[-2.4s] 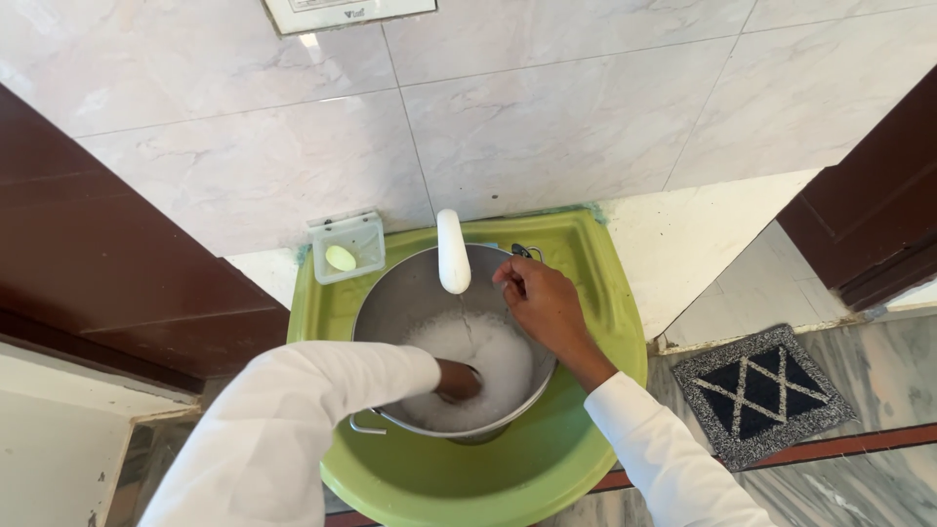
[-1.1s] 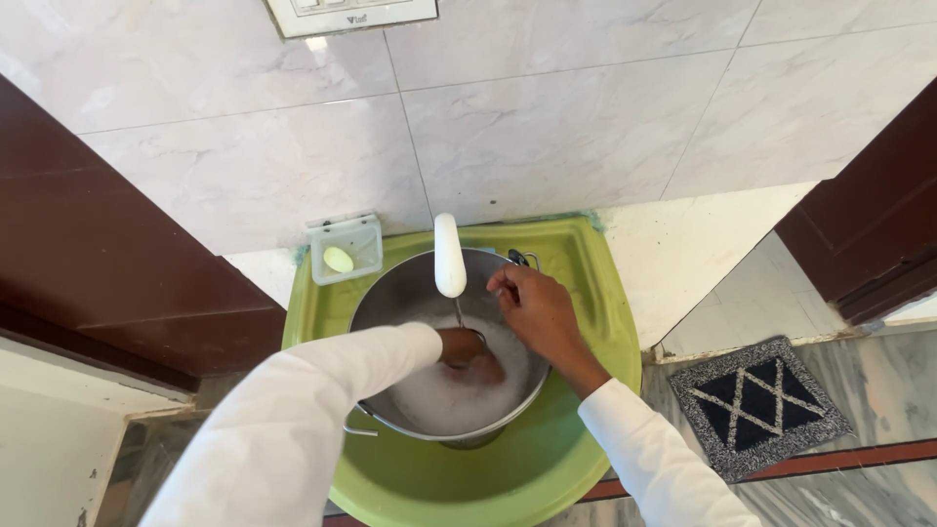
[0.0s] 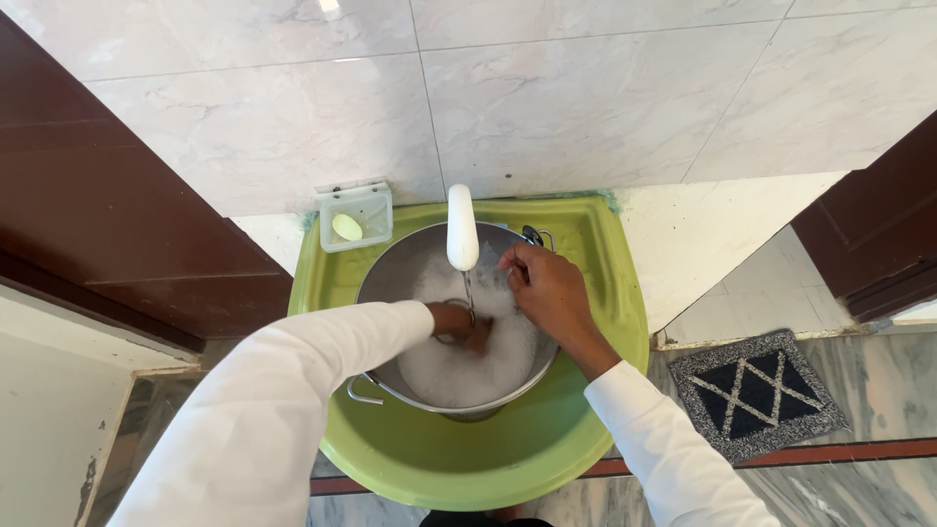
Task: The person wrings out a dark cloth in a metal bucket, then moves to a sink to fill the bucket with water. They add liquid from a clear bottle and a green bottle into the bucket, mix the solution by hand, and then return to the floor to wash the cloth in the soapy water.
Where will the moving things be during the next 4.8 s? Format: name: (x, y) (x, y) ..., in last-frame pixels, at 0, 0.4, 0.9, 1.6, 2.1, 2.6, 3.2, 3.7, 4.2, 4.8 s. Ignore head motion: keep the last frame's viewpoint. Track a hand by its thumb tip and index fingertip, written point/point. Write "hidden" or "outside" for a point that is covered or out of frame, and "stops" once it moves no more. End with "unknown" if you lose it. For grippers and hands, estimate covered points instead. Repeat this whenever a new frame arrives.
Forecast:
left hand: (469, 357)/(475, 354) (473, 369)/(483, 365) (465, 349)/(476, 345) (471, 356)/(477, 353) (464, 370)/(466, 367) (495, 361)/(497, 369) (500, 294)/(507, 305) (499, 289)/(507, 299) (490, 311)/(507, 308) (486, 316)/(503, 316)
right hand: (511, 274)/(507, 266) (510, 274)/(506, 266) (513, 273)/(509, 266) (513, 273)/(507, 266) (512, 274)/(507, 268) (513, 273)/(507, 265) (505, 290)/(497, 277) (505, 283)/(506, 276) (543, 254)/(536, 247) (564, 258)/(560, 237)

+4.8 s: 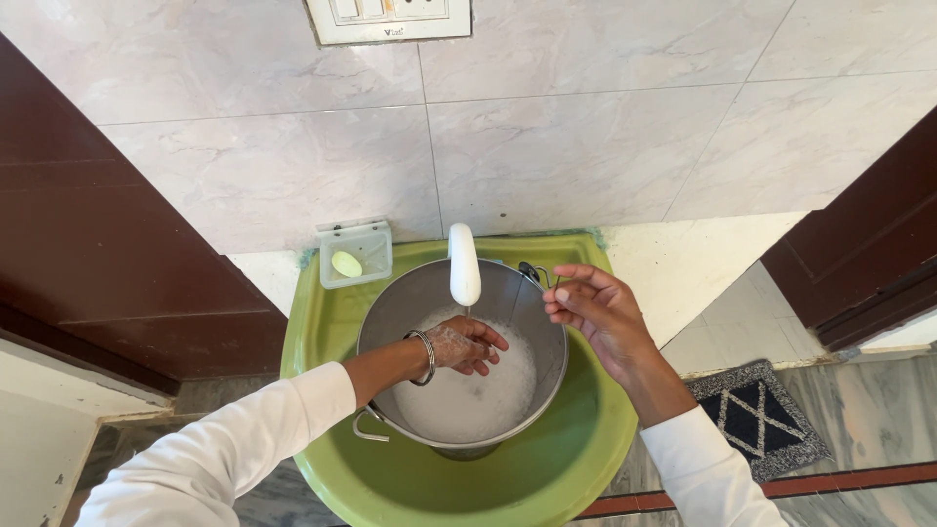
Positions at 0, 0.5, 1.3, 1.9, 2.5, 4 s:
left hand: (485, 350)/(501, 350) (505, 301)/(495, 322) (508, 285)/(495, 308) (402, 330)/(429, 315) (394, 332)/(426, 307) (454, 330)/(456, 328)
right hand: (563, 291)/(558, 272) (600, 239)/(601, 236) (574, 219)/(573, 212) (436, 330)/(454, 338) (465, 380)/(467, 378) (491, 297)/(507, 301)

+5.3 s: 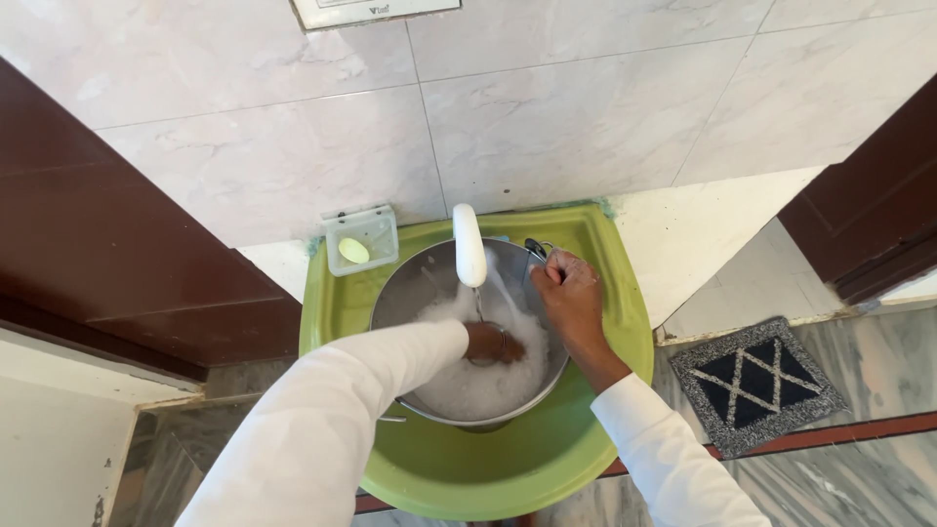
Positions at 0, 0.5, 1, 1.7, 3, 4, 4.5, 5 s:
left hand: (506, 354)/(516, 352) (488, 361)/(500, 359) (491, 354)/(497, 352) (495, 342)/(493, 345) (407, 272)/(418, 276) (458, 292)/(470, 296) (516, 308)/(504, 303) (397, 299)/(404, 281)
right hand: (533, 270)/(560, 289) (534, 270)/(561, 289) (535, 270)/(562, 289) (535, 270)/(565, 289) (501, 368)/(497, 364) (470, 296)/(478, 313) (539, 275)/(530, 286) (430, 296)/(427, 300)

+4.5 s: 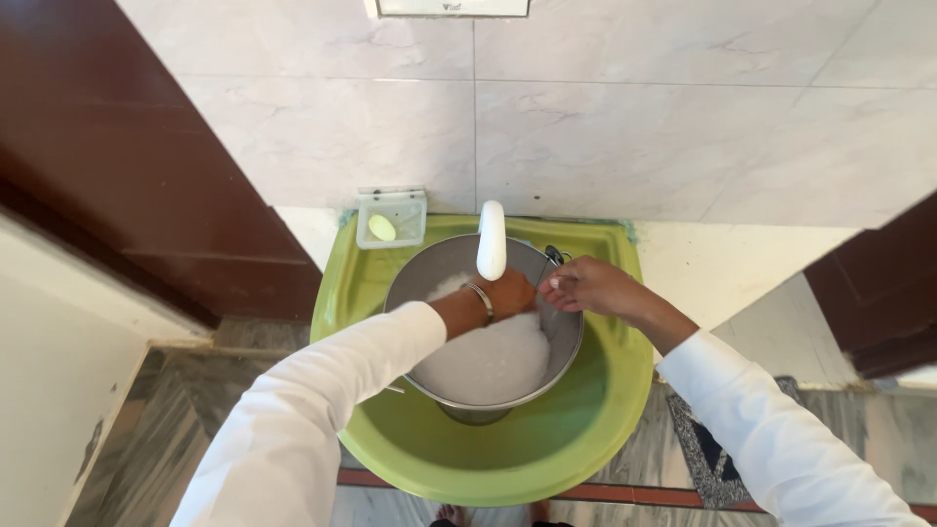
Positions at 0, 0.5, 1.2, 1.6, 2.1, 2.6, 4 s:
left hand: (525, 310)/(515, 304) (416, 276)/(426, 261) (419, 301)/(439, 256) (421, 302)/(440, 257) (421, 298)/(439, 258) (514, 284)/(519, 288) (482, 411)/(497, 395)
right hand: (554, 281)/(543, 291) (446, 282)/(442, 285) (487, 360)/(485, 359) (510, 319)/(506, 316) (454, 272)/(461, 283) (532, 268)/(524, 283) (561, 306)/(556, 271)

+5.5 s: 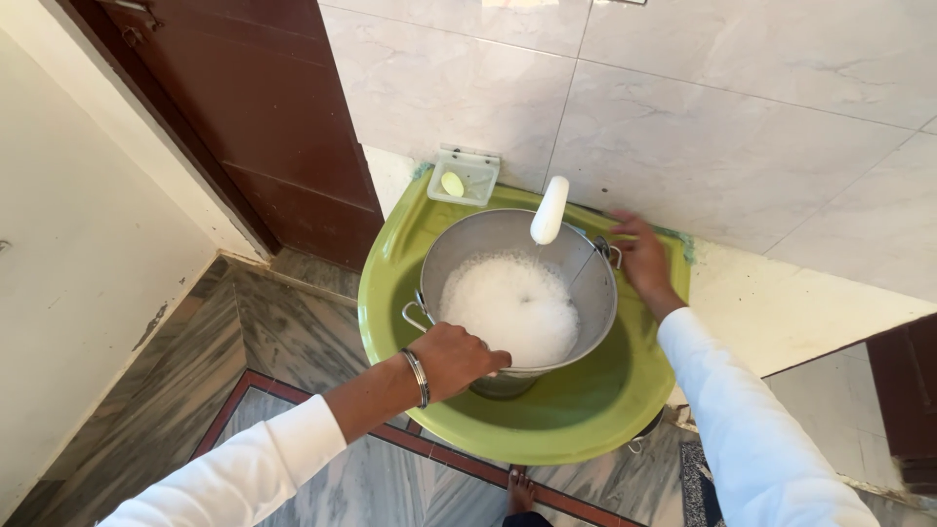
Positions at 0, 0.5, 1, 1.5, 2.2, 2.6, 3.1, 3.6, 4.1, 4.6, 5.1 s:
left hand: (477, 368)/(496, 359) (500, 357)/(511, 349) (526, 360)/(506, 355) (552, 290)/(540, 286) (557, 270)/(543, 281) (542, 258)/(536, 272) (476, 224)/(467, 246) (473, 225)/(466, 244) (474, 226)/(468, 246) (510, 259)/(516, 262) (506, 258)/(518, 246)
right hand: (618, 241)/(616, 216) (514, 263)/(511, 273) (498, 231)/(518, 251) (579, 239)/(578, 258) (587, 234)/(582, 254) (556, 250)/(558, 267) (496, 227)/(509, 239) (513, 267)/(505, 281) (517, 271)/(509, 289) (584, 246)/(566, 241) (588, 265)/(586, 228)

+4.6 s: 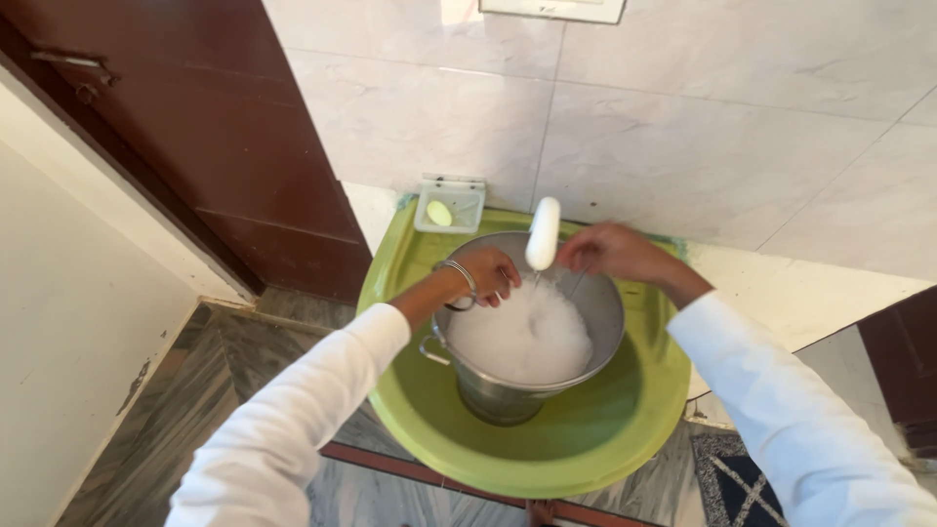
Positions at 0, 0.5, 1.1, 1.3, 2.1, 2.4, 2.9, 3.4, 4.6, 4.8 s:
steel bucket: (527, 321) (524, 317) (518, 317) (521, 320) (526, 315) (527, 318) (519, 359) (556, 421) outside outside
left hand: (508, 283)/(514, 285) (503, 282)/(514, 268) (433, 311)/(442, 267) (432, 317)/(438, 269) (440, 304)/(447, 258) (442, 284)/(458, 247) (443, 271)/(481, 242) (470, 313)/(514, 287) outside outside
right hand: (581, 264)/(563, 259) (587, 281)/(580, 243) (578, 262)/(574, 240) (577, 249)/(580, 236) (593, 386)/(589, 365) (589, 376)/(587, 361) (600, 372)/(613, 354) outside/(659, 495) outside outside

